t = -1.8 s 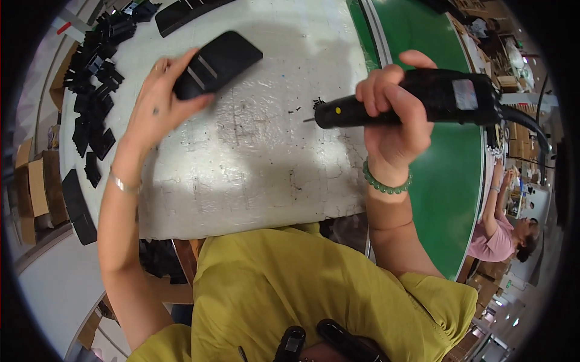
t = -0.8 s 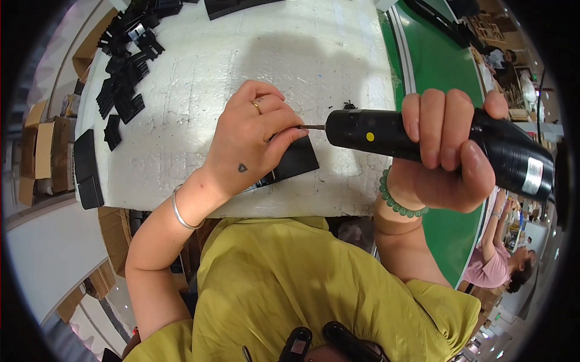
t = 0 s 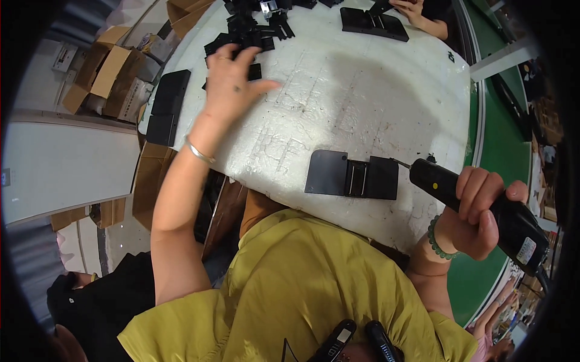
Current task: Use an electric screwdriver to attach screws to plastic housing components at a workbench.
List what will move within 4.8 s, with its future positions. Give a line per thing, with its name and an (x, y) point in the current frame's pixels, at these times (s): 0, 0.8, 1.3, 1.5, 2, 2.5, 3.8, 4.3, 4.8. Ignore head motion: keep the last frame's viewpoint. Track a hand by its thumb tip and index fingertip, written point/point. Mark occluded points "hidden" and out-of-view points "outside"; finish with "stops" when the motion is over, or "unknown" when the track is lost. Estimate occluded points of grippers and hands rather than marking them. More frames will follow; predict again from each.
black electric screwdriver: (476, 210) (471, 202) (471, 207) (470, 206) (459, 197) (441, 193) (493, 179) (491, 214) (436, 180)
small black plastic bracket: (249, 72) (345, 154) (361, 179) (360, 176) stops
left hand: (280, 88)/(264, 52) (345, 154)/(358, 132) (355, 185)/(372, 167) (354, 182)/(372, 162) (357, 178)/(358, 160) (361, 178)/(360, 163) (390, 166)/(396, 147) (396, 171)/(391, 166) (364, 162)/(362, 157)
right hand: (485, 223)/(517, 187) (488, 219)/(514, 179) (486, 223)/(510, 187) (486, 223)/(510, 187) (450, 204)/(462, 148) (396, 176)/(418, 153) (503, 173)/(512, 155) (511, 247)/(536, 213) (492, 192)/(508, 161)

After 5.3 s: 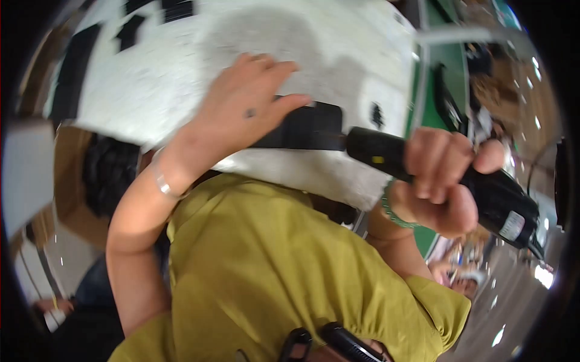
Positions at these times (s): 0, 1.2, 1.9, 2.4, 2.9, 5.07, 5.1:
black electric screwdriver: (444, 179) (408, 187) hidden hidden (362, 54) (396, 53) (386, 46)
black notched plastic housing plate: (290, 127) (290, 127) (243, 37) (201, 47) (306, 43) outside outside
left hand: (297, 101)/(295, 68) (315, 133)/(304, 104) (251, 44)/(232, 20) (127, 22)/(165, 29) (68, 103)/(93, 87) (166, 28)/(169, 25) (135, 32)/(140, 31)
right hand: (461, 196)/(487, 157) (376, 197)/(414, 175) (336, 52)/(334, 20) (256, 69)/(238, 21) (336, 56)/(307, 21) (397, 18)/(382, 10) (394, 13)/(378, 5)

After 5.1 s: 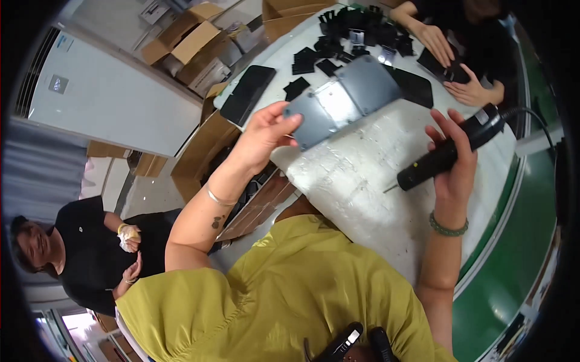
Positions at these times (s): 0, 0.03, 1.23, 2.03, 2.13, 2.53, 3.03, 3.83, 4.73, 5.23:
black electric screwdriver: (450, 150) (442, 145) (419, 133) (412, 142) (420, 150) (468, 156) (512, 199) (514, 214) (526, 237) (523, 242)
black notched plastic housing plate: (343, 101) (319, 97) hidden hidden hidden hidden hidden hidden hidden hidden
black notched plastic housing plate: (408, 87) (408, 87) (408, 87) (408, 87) (408, 87) (408, 87) (382, 86) (398, 201) (384, 209) (384, 209)
left hand: (294, 114)/(297, 111) (275, 108)/(278, 107) (245, 188)/(219, 180) (233, 220)/(216, 213) (231, 212)/(216, 205) (341, 104)/(336, 85) (369, 99)/(378, 68) (396, 219)/(426, 178) (454, 193)/(465, 175) (458, 192)/(462, 188)
right hand: (448, 118)/(443, 110) (444, 114)/(439, 106) (415, 104)/(407, 99) (407, 116)/(402, 107) (415, 123)/(412, 112) (446, 146)/(446, 124) (518, 182)/(517, 163) (519, 197)/(526, 187) (541, 234)/(551, 217) (534, 248)/(551, 224)

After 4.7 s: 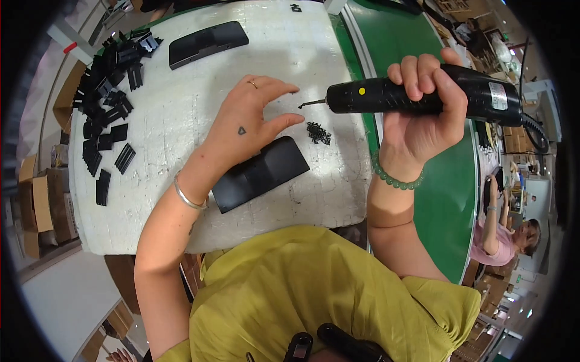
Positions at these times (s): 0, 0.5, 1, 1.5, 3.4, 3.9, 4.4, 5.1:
black electric screwdriver: (421, 95) (421, 110) (403, 129) (318, 176) (285, 88) (251, 119) (247, 133) (242, 150)
left hand: (295, 119)/(292, 91) (298, 115)/(298, 106) (274, 131)/(277, 108) (259, 179)/(253, 156) (239, 128)/(232, 117) (228, 142)/(227, 139) (228, 164)/(223, 164) (227, 157)/(222, 158)
right hand: (445, 77)/(443, 47) (447, 106)/(453, 58) (421, 129)/(433, 75) (307, 184)/(307, 128) (296, 77)/(285, 22) (304, 53)/(285, 21) unknown

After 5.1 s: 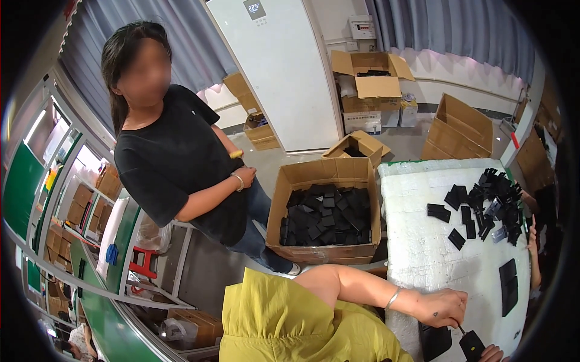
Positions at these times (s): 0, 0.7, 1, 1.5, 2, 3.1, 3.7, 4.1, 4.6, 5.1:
black electric screwdriver: (474, 348) outside outside outside (451, 361) (460, 344) (454, 329) outside outside hidden
black notched plastic housing plate: (435, 338) (435, 338) (435, 338) (435, 338) (435, 338) (456, 314) (446, 295) (412, 188) stops
black notched plastic housing plate: (508, 287) (508, 287) (508, 287) (508, 287) (508, 287) (508, 287) (508, 287) (508, 287) (507, 288) (417, 339)
left hand: (452, 328)/(452, 325) (443, 339)/(471, 313) (442, 306)/(457, 292) (431, 333)/(442, 318) (431, 337)/(441, 323) (469, 253)/(475, 276) (421, 275)/(429, 268) (418, 174)/(421, 159) (496, 289)/(516, 274) (395, 331)/(432, 329)

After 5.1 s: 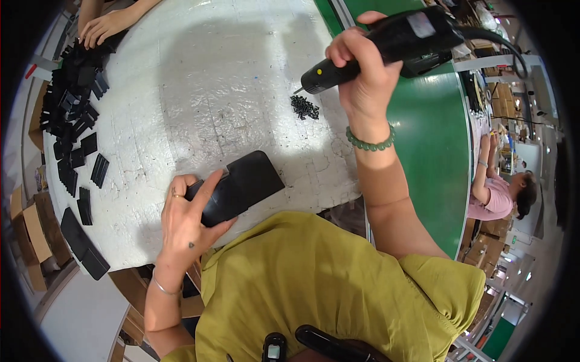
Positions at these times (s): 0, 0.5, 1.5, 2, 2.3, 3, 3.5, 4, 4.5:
black electric screwdriver: (385, 47) (396, 51) (389, 181) (255, 233) (235, 252) (224, 254) (324, 27) (370, 76) (372, 180)
left hand: (229, 222)/(216, 169) (258, 123)/(256, 99) (275, 135)/(265, 105) (238, 197)/(221, 170) (240, 192)/(225, 173) (241, 189)/(225, 170) (113, 200)/(112, 200) (238, 126)/(231, 109) (255, 149)/(254, 145)
right hand: (352, 34)/(363, 16) (368, 35)/(378, 16) (402, 187)/(473, 126) (239, 230)/(227, 174) (227, 250)/(208, 211) (202, 248)/(199, 217) (287, 28)/outside (356, 60)/outside (422, 202)/(491, 129)

